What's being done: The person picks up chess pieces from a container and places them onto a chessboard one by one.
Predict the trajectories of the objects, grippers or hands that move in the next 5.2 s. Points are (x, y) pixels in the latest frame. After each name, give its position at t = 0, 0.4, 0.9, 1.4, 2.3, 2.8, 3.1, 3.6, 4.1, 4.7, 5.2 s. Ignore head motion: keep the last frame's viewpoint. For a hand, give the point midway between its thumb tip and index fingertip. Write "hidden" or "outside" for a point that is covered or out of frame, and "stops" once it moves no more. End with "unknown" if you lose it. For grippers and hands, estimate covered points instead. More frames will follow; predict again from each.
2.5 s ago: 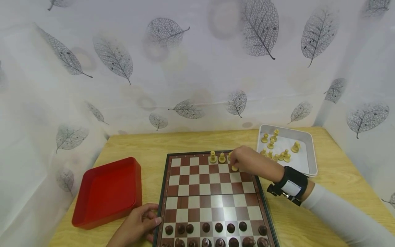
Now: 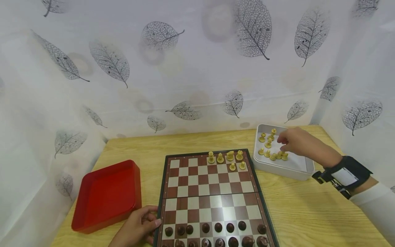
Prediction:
cream chess pawn: (285, 156) (285, 156) (285, 156) (284, 156) (285, 156) (286, 156) (286, 154) (278, 148) (262, 149) (238, 153) (229, 156)
right hand: (280, 148) (284, 151) (285, 155) (285, 158) (286, 156) (287, 154) (286, 152) (277, 146) (261, 147) (236, 151) (226, 155)

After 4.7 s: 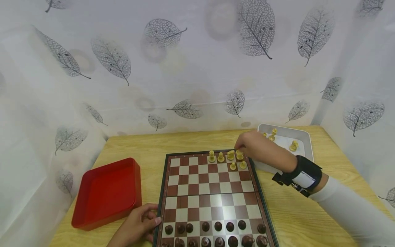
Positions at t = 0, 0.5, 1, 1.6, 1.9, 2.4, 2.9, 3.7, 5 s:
cream chess pawn: (239, 152) (230, 156) (224, 159) (223, 164) stops
right hand: (237, 150) (228, 155) (222, 159) (220, 163) (220, 165) (220, 166) (220, 166) (248, 145) (281, 149)

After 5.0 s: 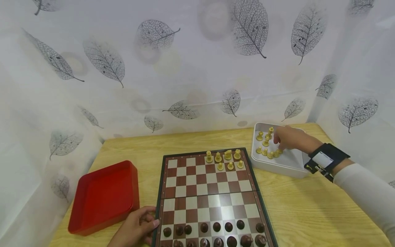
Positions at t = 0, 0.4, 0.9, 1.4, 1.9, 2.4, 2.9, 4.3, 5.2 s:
cream chess pawn: (280, 150) (280, 151) (280, 150) (282, 147) (275, 143) (265, 143) (250, 144) (212, 162) (211, 166)
right hand: (278, 147) (280, 150) (281, 149) (283, 145) (273, 140) (263, 141) (248, 141) (209, 162) (208, 168)

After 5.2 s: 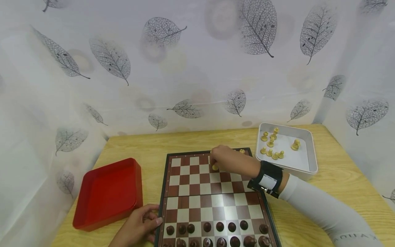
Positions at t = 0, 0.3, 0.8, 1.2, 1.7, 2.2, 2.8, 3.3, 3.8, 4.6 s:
right hand: (212, 168) (212, 170) (211, 169) (210, 168) (223, 156) (245, 145) (268, 142) (275, 148) (280, 154) (281, 154)

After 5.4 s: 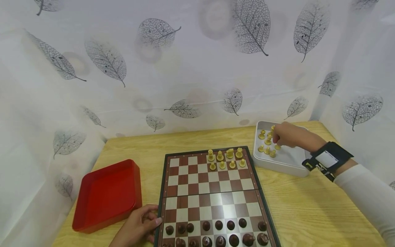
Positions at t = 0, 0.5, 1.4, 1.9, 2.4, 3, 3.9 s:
cream chess pawn: (277, 146) (272, 144) (250, 145) (233, 148) (217, 151) (205, 157) (202, 163)
right hand: (276, 145) (270, 143) (248, 143) (230, 145) (213, 150) (201, 158) (199, 165)

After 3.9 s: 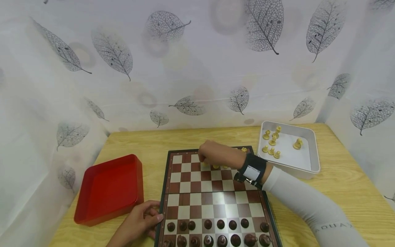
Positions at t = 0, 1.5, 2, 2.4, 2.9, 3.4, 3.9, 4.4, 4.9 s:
right hand: (203, 163) (220, 142) (256, 126) (270, 124) (276, 129) (277, 130) (278, 130) (278, 128) (274, 122)

